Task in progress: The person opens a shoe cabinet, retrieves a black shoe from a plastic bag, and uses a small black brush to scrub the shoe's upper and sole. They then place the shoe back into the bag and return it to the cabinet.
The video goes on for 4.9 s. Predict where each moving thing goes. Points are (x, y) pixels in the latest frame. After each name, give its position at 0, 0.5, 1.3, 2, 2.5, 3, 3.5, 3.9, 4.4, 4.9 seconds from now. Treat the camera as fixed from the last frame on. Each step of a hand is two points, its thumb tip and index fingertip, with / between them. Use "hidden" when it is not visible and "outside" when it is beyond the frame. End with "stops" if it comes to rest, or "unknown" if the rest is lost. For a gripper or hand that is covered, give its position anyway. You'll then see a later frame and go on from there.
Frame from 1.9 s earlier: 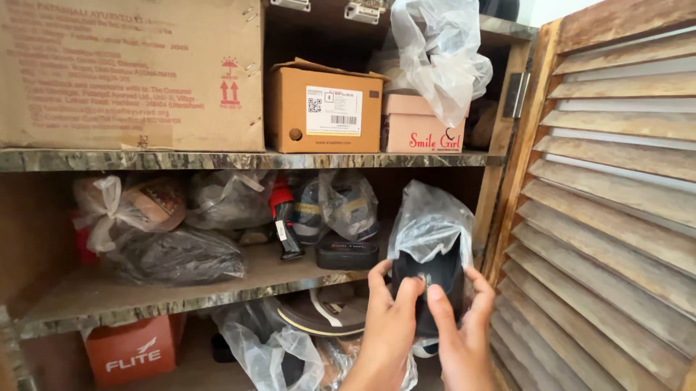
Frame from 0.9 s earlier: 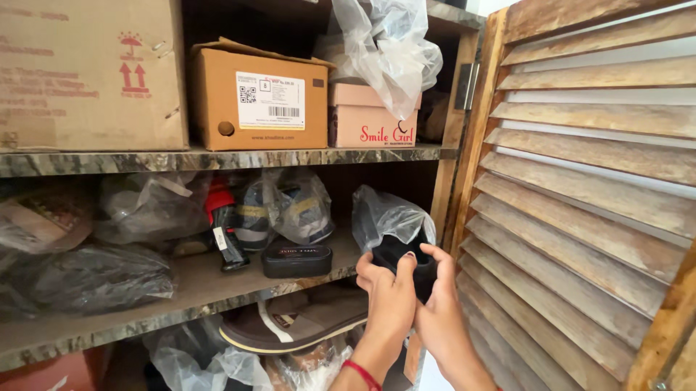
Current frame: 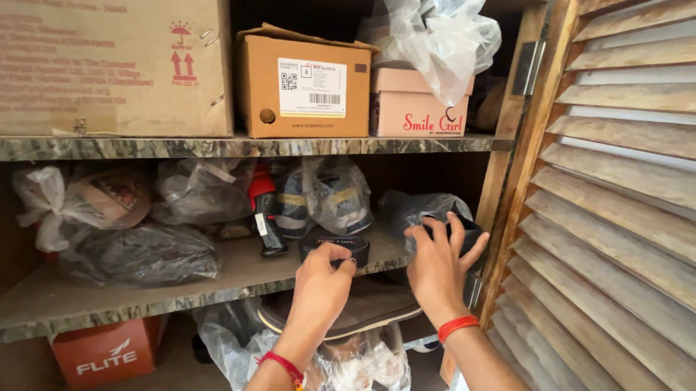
shoe polish bottle with red cap: (265, 212) (268, 206) (264, 230) (128, 370) outside outside outside outside stops
black shoe shine brush case: (337, 248) (333, 247) (340, 245) (179, 354) (158, 379) (157, 381) (171, 368) stops
blue sneakers in plastic bag: (323, 199) (323, 199) (323, 199) (323, 199) (323, 199) (323, 199) (323, 199) (314, 202) (316, 208) (332, 225)
left hand: (349, 262)/(343, 255) (292, 240)/(263, 230) (277, 257)/(262, 260) outside outside outside (183, 357)/(117, 368) (306, 237)/(269, 212) (281, 218)/(260, 219) (270, 200)/(235, 259)
right hand: (419, 263)/(408, 234) (341, 266)/(353, 238) (338, 259)/(360, 244) (174, 381)/(198, 353) outside/(185, 372) outside/(177, 378) (208, 314)/(213, 299) (304, 223)/(329, 189) (308, 238)/(318, 225) (323, 296)/(342, 285)

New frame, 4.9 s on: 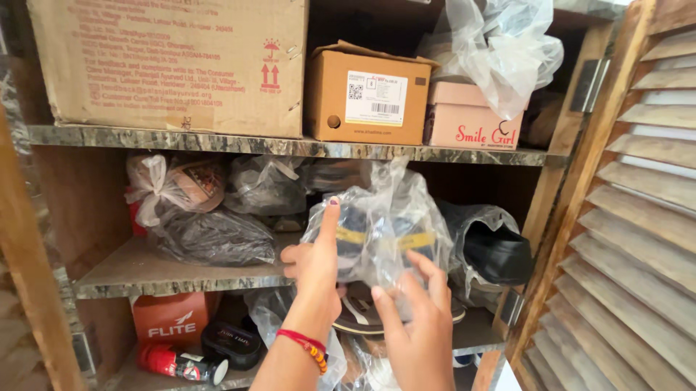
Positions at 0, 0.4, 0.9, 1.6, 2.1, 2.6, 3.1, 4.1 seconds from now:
blue sneakers in plastic bag: (377, 230) (389, 254) (385, 262) (393, 313) (414, 364) outside outside outside
left hand: (334, 204)/(295, 254) (352, 235)/(303, 259) (357, 256)/(302, 266) (351, 355)/(316, 345) outside outside outside outside
right hand: (379, 294)/(395, 286) (425, 339)/(411, 349) (430, 249)/(463, 249) (436, 374)/(481, 334) outside outside outside outside

